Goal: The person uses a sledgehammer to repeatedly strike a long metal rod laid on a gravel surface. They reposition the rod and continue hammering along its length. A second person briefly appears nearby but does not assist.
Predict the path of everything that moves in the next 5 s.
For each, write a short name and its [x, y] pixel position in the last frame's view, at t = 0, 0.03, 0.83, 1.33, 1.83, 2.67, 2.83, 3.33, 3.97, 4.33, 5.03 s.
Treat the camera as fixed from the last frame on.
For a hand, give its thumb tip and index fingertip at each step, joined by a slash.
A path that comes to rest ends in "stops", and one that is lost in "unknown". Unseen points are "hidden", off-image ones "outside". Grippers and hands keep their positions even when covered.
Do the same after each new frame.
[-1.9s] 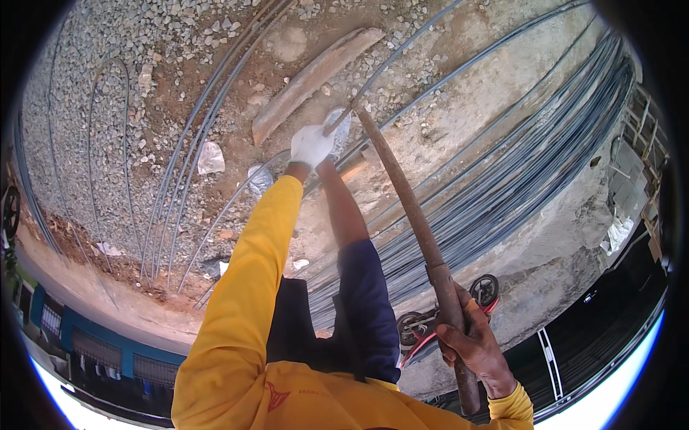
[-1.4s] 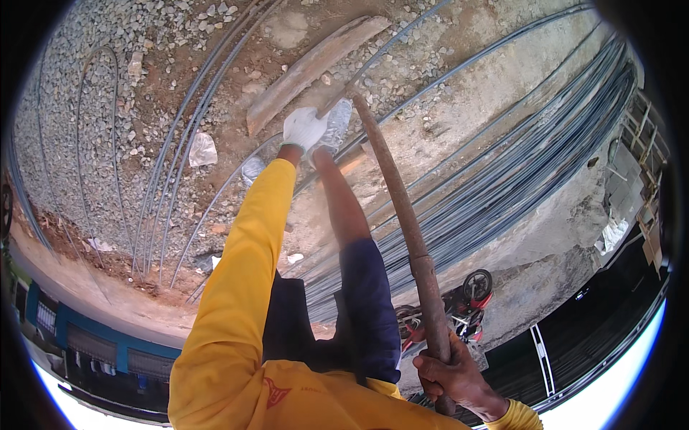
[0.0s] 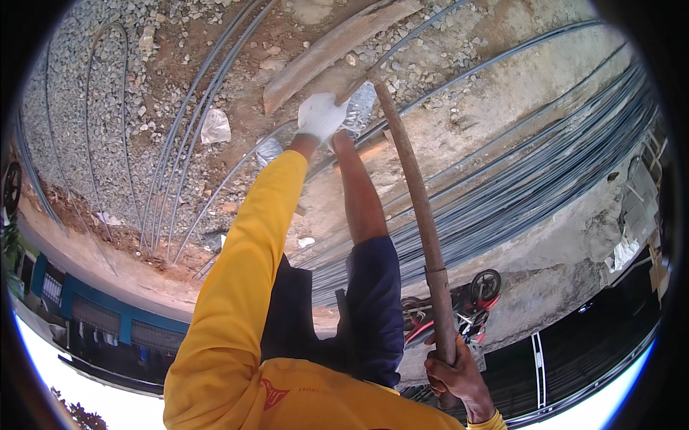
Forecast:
long rusty metal pipe bending lever: [428, 231] [429, 230] [418, 236] [398, 231] [382, 227] [359, 218] [350, 242] [347, 229] [330, 229] [304, 208] [309, 215]
long steel rebar with rusty kink: [364, 78] [364, 78] [352, 79] [353, 81] [344, 65] stops
left hand: [352, 99]/[336, 104] [352, 101]/[335, 105] [346, 94]/[330, 104] [350, 95]/[333, 103] [333, 111]/[314, 108] [382, 210]/[373, 217] [374, 206]/[367, 212] [365, 196]/[359, 200] [353, 269]/[331, 256] [290, 247]/[284, 238] [312, 255]/[291, 243]
right hand: [425, 363]/[429, 338] [428, 366]/[431, 341] [429, 381]/[428, 355] [390, 380]/[398, 356] [369, 350]/[374, 329] [341, 307]/[350, 296] [334, 304]/[342, 292] [320, 289]/[329, 280] [294, 294]/[299, 302] [267, 293]/[268, 287] [270, 297]/[271, 293]

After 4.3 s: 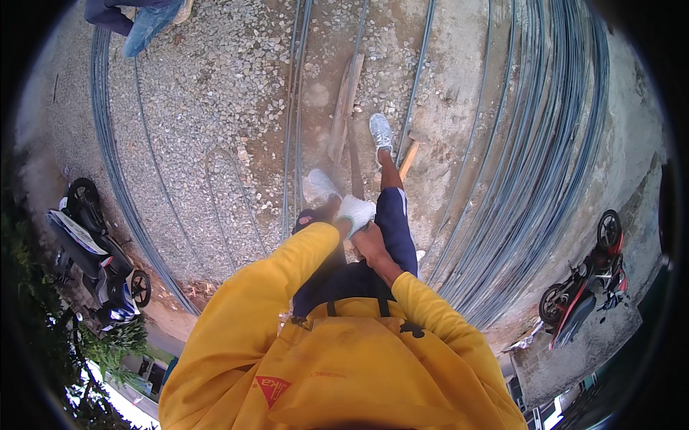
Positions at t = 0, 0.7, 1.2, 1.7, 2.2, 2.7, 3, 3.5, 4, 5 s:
long rusty metal pipe bending lever: [357, 185] [355, 181] [365, 193] [355, 189] [363, 186] [361, 189] [354, 191] [356, 189] [369, 184] [391, 158]
left hand: [367, 218]/[364, 217] [370, 205]/[362, 209] [380, 221]/[365, 224] [365, 207]/[356, 210] [375, 212]/[367, 211] [372, 213]/[359, 214] [362, 220]/[351, 220] [365, 220]/[354, 215] [386, 207]/[369, 211] [351, 148]/[343, 153]
right hand: [350, 231]/[353, 232] [350, 231]/[352, 231] [355, 249]/[360, 243] [343, 231]/[344, 234] [359, 232]/[360, 229] [352, 234]/[355, 229] [344, 241]/[350, 235] [344, 238]/[350, 232] [372, 239]/[374, 231] [411, 211]/[411, 206]

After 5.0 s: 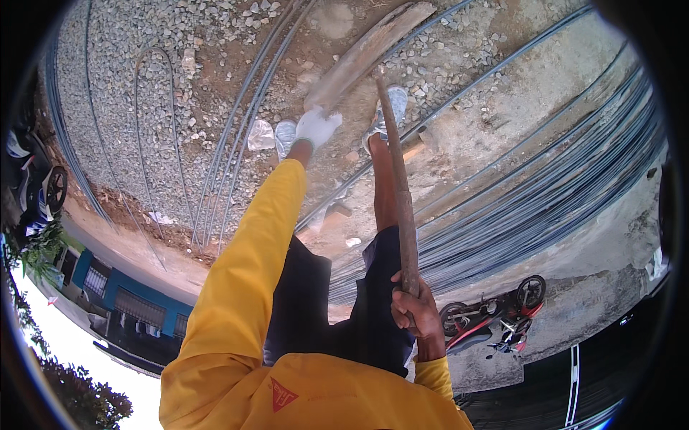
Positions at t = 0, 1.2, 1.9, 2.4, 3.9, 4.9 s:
long rusty metal pipe bending lever: [403, 193] [433, 191] [394, 209] [358, 226] [351, 218] [312, 210]
long steel rebar with rusty kink: [368, 73] [375, 95] [361, 104] [356, 106] [358, 104] [380, 137]
left hand: [342, 117]/[326, 114] [368, 116]/[360, 113] [346, 117]/[348, 115] [346, 116]/[347, 114] [350, 128]/[343, 126] [307, 244]/[290, 229]
right hand: [396, 296]/[396, 278] [433, 331]/[434, 310] [384, 342]/[389, 322] [322, 338]/[331, 326] [309, 309]/[316, 307] [266, 273]/[275, 263]

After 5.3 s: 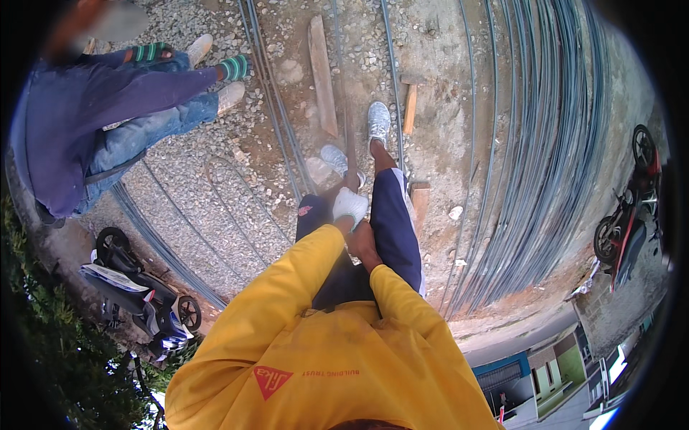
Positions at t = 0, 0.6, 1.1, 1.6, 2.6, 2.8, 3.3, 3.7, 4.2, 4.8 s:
long rusty metal pipe bending lever: [352, 170] [346, 179] [350, 175] [354, 177] [357, 185] [358, 182] [383, 162] [401, 152] [378, 173] [390, 170]
long steel rebar with rusty kink: [346, 91] [344, 96] [344, 95] [345, 94] [345, 98] [344, 96] [345, 99] [345, 99] [345, 99] [348, 105]
left hand: [362, 193]/[352, 196] [354, 201]/[342, 202] [358, 199]/[348, 199] [363, 203]/[350, 204] [364, 208]/[355, 206] [367, 206]/[357, 208] [405, 179]/[394, 186] [381, 189]/[380, 192] [369, 184]/[370, 190] [352, 122]/[342, 120]
right hand: [341, 228]/[350, 221] [332, 231]/[343, 225] [337, 230]/[349, 222] [344, 234]/[356, 225] [357, 230]/[359, 227] [354, 232]/[361, 226] [396, 222]/[399, 215] [424, 205]/[426, 195] [384, 228]/[390, 219] [410, 228]/[412, 220]

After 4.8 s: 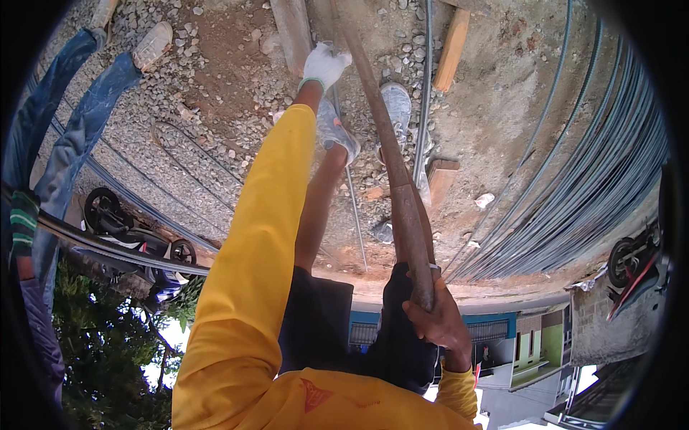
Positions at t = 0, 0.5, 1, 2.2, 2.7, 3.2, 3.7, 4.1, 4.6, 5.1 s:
long rusty metal pipe bending lever: [396, 172] [405, 171] [423, 177] [424, 243] [399, 240] [380, 228] [377, 264] [379, 260] [387, 250] [371, 241]
long steel rebar with rusty kink: [332, 32] [331, 37] [334, 36] [376, 45] [378, 42] [361, 49] [336, 77] [358, 73] [360, 77] [345, 82]
left hand: [345, 56]/[332, 52] [346, 61]/[331, 66] [346, 72]/[339, 75] [396, 72]/[383, 80] [396, 68]/[392, 77] [366, 76]/[367, 83] [355, 105]/[357, 108] [373, 103]/[372, 106] [370, 96]/[367, 102] [359, 101]/[354, 109]
right hand: [404, 306]/[415, 276] [418, 326]/[430, 291] [436, 334]/[446, 305] [399, 404]/[417, 378] [356, 381]/[379, 361] [350, 353]/[367, 335] [337, 380]/[359, 363] [338, 387]/[360, 370] [354, 380]/[379, 361] [348, 354]/[369, 331]

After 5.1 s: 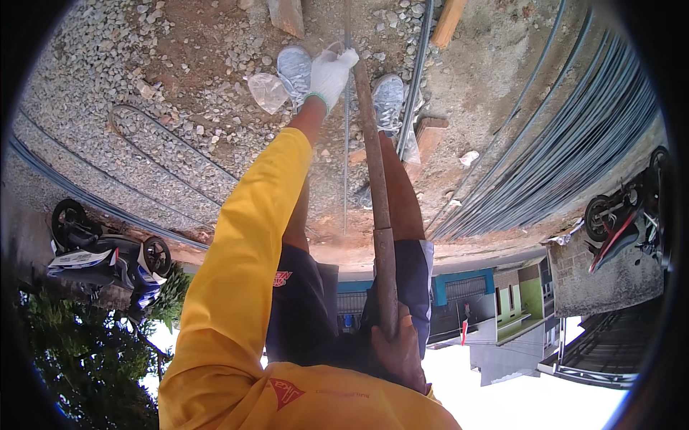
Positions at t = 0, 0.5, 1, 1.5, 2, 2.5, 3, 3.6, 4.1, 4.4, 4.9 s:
long rusty metal pipe bending lever: [380, 204] [368, 181] [368, 173] [361, 164] [364, 177] [421, 153] [415, 151] [493, 151] [460, 176] [458, 187] [437, 180]
long steel rebar with rusty kink: [348, 30] [347, 28] [347, 31] [346, 17] [341, 9] outside [336, 2] [389, 0] outside [352, 11] [346, 14]
left hand: [355, 54]/[346, 65] [393, 191]/[381, 199] [389, 179]/[382, 186] [381, 178]/[373, 180] [362, 152]/[362, 154] [350, 35]/[329, 40] [347, 47]/[338, 47] [394, 53]/[381, 52] [374, 67]/[362, 67] [360, 75]/[348, 79] [349, 73]/[342, 68]
right hand: [374, 332]/[392, 303] [366, 293]/[379, 272] [367, 267]/[380, 251] [360, 254]/[373, 238] [356, 279]/[365, 263] [410, 297]/[420, 274] [417, 303]/[425, 275] [493, 353]/[504, 303] [456, 370]/[465, 342] [458, 380]/[467, 345] [441, 357]/[451, 317]

